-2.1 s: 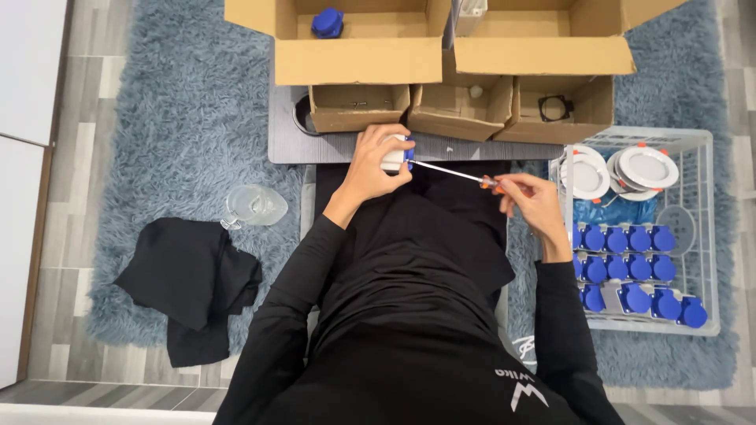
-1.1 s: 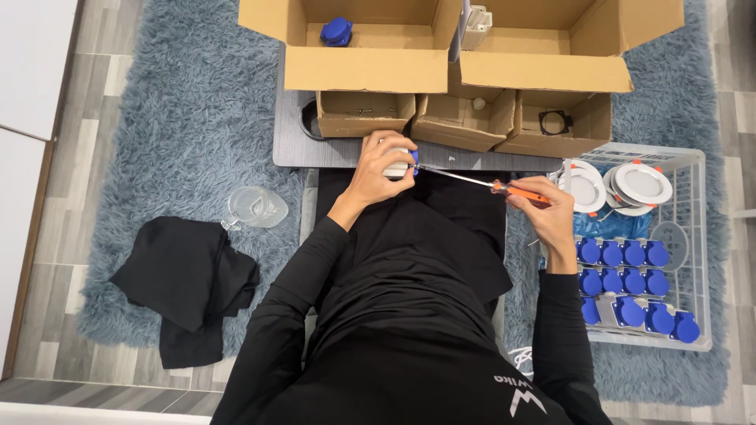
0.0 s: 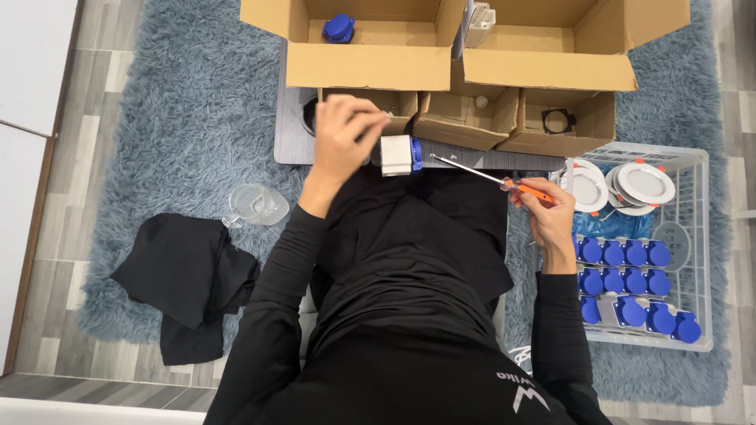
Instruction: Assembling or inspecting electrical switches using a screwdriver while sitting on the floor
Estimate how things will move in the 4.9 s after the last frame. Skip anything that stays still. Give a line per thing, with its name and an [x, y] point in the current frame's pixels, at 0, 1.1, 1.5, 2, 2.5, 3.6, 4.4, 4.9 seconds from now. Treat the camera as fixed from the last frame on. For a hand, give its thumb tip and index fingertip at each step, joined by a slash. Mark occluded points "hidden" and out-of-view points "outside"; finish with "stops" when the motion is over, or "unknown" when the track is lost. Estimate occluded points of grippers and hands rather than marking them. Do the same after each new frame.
orange-handled screwdriver: [503, 183] [502, 175] [496, 181] [492, 181] [487, 186] [485, 187] [492, 188] [497, 186]
left hand: [386, 115]/[384, 120] [416, 167]/[419, 138] [417, 175]/[417, 159] [414, 167]/[414, 159] [414, 168]/[416, 160] [408, 170]/[417, 163] [416, 164]/[416, 159] [422, 161]/[421, 158]
right hand: [522, 192]/[524, 178] [547, 178]/[540, 172] [541, 180]/[533, 176] [536, 181]/[528, 176] [522, 180]/[506, 182] [518, 179]/[503, 181] [519, 185]/[511, 182] [526, 185]/[517, 181]

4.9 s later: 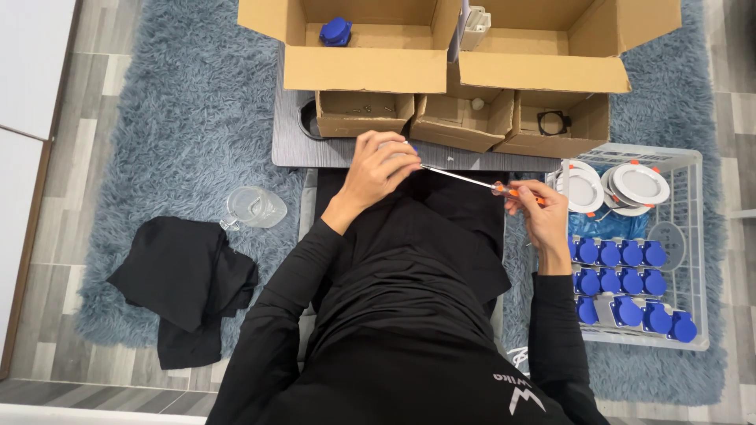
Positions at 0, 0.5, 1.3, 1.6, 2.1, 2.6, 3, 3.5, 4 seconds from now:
left hand: [420, 163]/[419, 160] [373, 113]/[367, 119] [409, 175]/[411, 152] [415, 179]/[410, 164] [411, 174]/[411, 165] [412, 174]/[414, 165] [410, 174]/[415, 165] stops
right hand: [523, 187]/[515, 183] [527, 186]/[518, 179] [529, 182]/[520, 174] [528, 185]/[518, 179] [523, 188]/[515, 182] [513, 184]/[499, 187] [497, 198]/[499, 184] [500, 196]/[501, 182] [502, 192]/[503, 184]

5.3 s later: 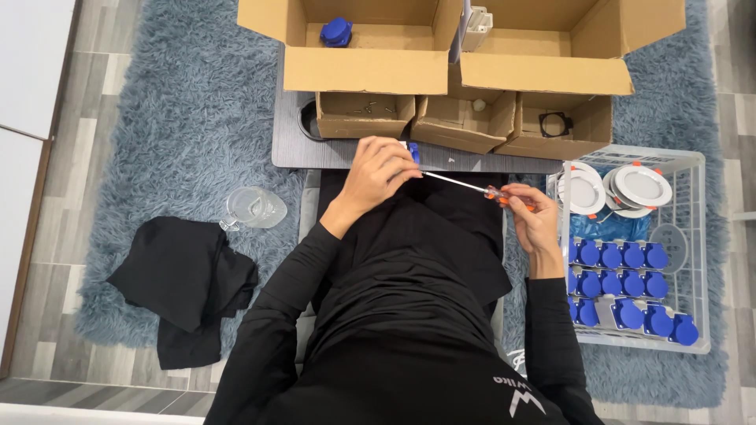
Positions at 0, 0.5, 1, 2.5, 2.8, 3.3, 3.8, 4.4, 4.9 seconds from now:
orange-handled screwdriver: [488, 191] [449, 216] [432, 225] [432, 226] [432, 226] [432, 226] [432, 226] [437, 229] [467, 215]
blue socket with flip lid: [413, 152] [413, 152] [414, 162] [422, 199] [430, 209] [411, 198] [407, 190] [378, 174] [376, 178]
black square gasket: hidden hidden hidden hidden [444, 203] [497, 168] [555, 128] stops
left hand: [421, 169]/[416, 166] [373, 109]/[357, 112] [417, 179]/[424, 152] [433, 220]/[432, 194] [445, 226]/[439, 200] [425, 216]/[416, 195] [418, 203]/[404, 178] [361, 165]/[387, 152] [389, 172]/[392, 168]
right hand: [512, 197]/[511, 191] [469, 218]/[470, 210] [447, 235]/[443, 218] [450, 199]/[451, 180] [450, 192]/[446, 189] [536, 155]/[530, 158] [535, 158]/[537, 162] [452, 240]/[449, 228] [470, 224]/[474, 213]

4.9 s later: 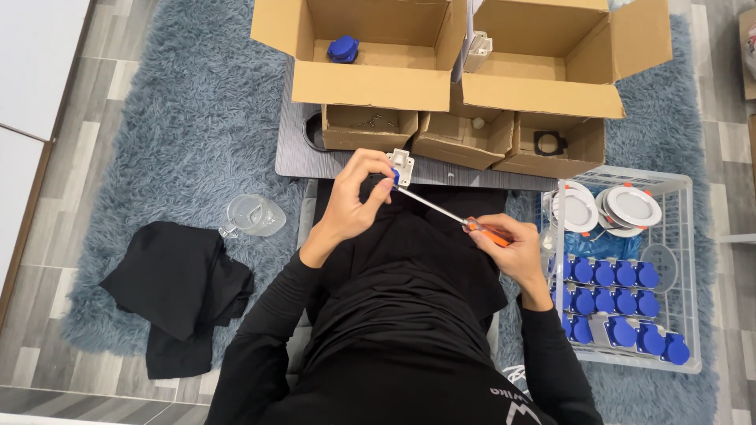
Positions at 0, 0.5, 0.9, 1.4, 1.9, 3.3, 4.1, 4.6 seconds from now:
orange-handled screwdriver: [467, 223] [466, 223] [466, 223] [465, 223] [452, 231] [445, 230] [442, 232] [432, 241]
blue socket with flip lid: [380, 183] [381, 183] [381, 183] [378, 185] [377, 184] [373, 177] [369, 173] [368, 172]
left hand: [392, 179]/[395, 176] [394, 177]/[394, 177] [394, 175]/[393, 176] [396, 176]/[392, 182] [394, 169]/[387, 183] [391, 160]/[384, 176] [385, 158]/[378, 175] [386, 153]/[378, 172]
right hand: [468, 234]/[472, 223] [471, 231]/[476, 222] [471, 232]/[476, 224] [467, 232]/[472, 221] [450, 242]/[452, 229] [444, 241]/[446, 225] [438, 241]/[442, 226] [439, 242]/[424, 246]

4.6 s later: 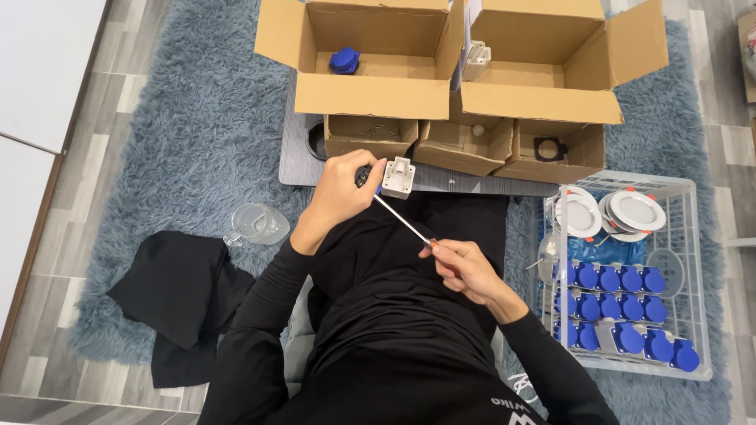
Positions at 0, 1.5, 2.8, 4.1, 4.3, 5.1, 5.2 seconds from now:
blue socket with flip lid: [366, 178] [413, 213] [418, 234] [424, 234] [421, 232] stops
left hand: [383, 160]/[376, 178] [412, 198]/[428, 195] [408, 206]/[426, 219] [409, 209]/[426, 241] [407, 202]/[429, 228] [406, 197]/[429, 214] [404, 197]/[427, 217]
right hand: [438, 247]/[424, 251] [402, 236]/[424, 192] [405, 254]/[424, 214] [473, 225]/[441, 228] [423, 265]/[430, 219] [417, 256]/[434, 211] [424, 257]/[432, 211]

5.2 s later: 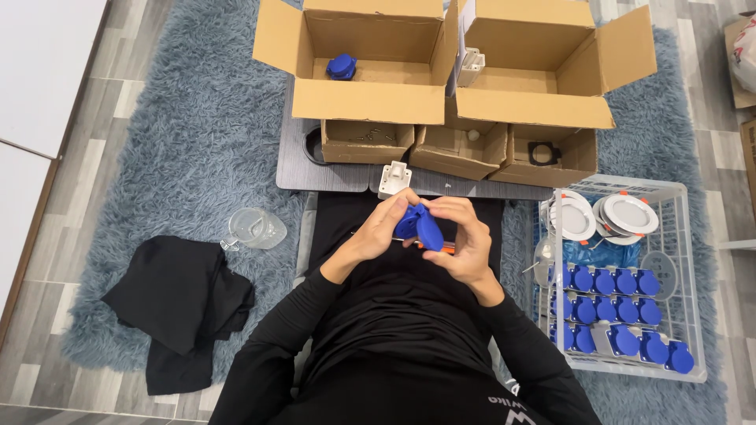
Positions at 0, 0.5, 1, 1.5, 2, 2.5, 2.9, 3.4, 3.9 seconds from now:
white socket base: [396, 178] [396, 178] [396, 178] [396, 178] [396, 178] [409, 178] [407, 184] stops
blue socket with flip lid: [419, 226] [416, 224] [419, 192] [394, 150] [368, 107] [342, 65] stops
left hand: [402, 196]/[424, 217] [401, 193]/[423, 207] [426, 208]/[426, 171] [358, 96]/[342, 83] [380, 180]/[374, 154] [423, 197]/[409, 157] stops
right hand: [422, 256]/[430, 211] [405, 250]/[429, 207] [421, 215]/[456, 178] [461, 188]/[467, 173] [447, 190]/[446, 187] [417, 177]/[414, 174] [410, 175]/[403, 169] [411, 175]/[404, 172] [414, 172]/[408, 166]

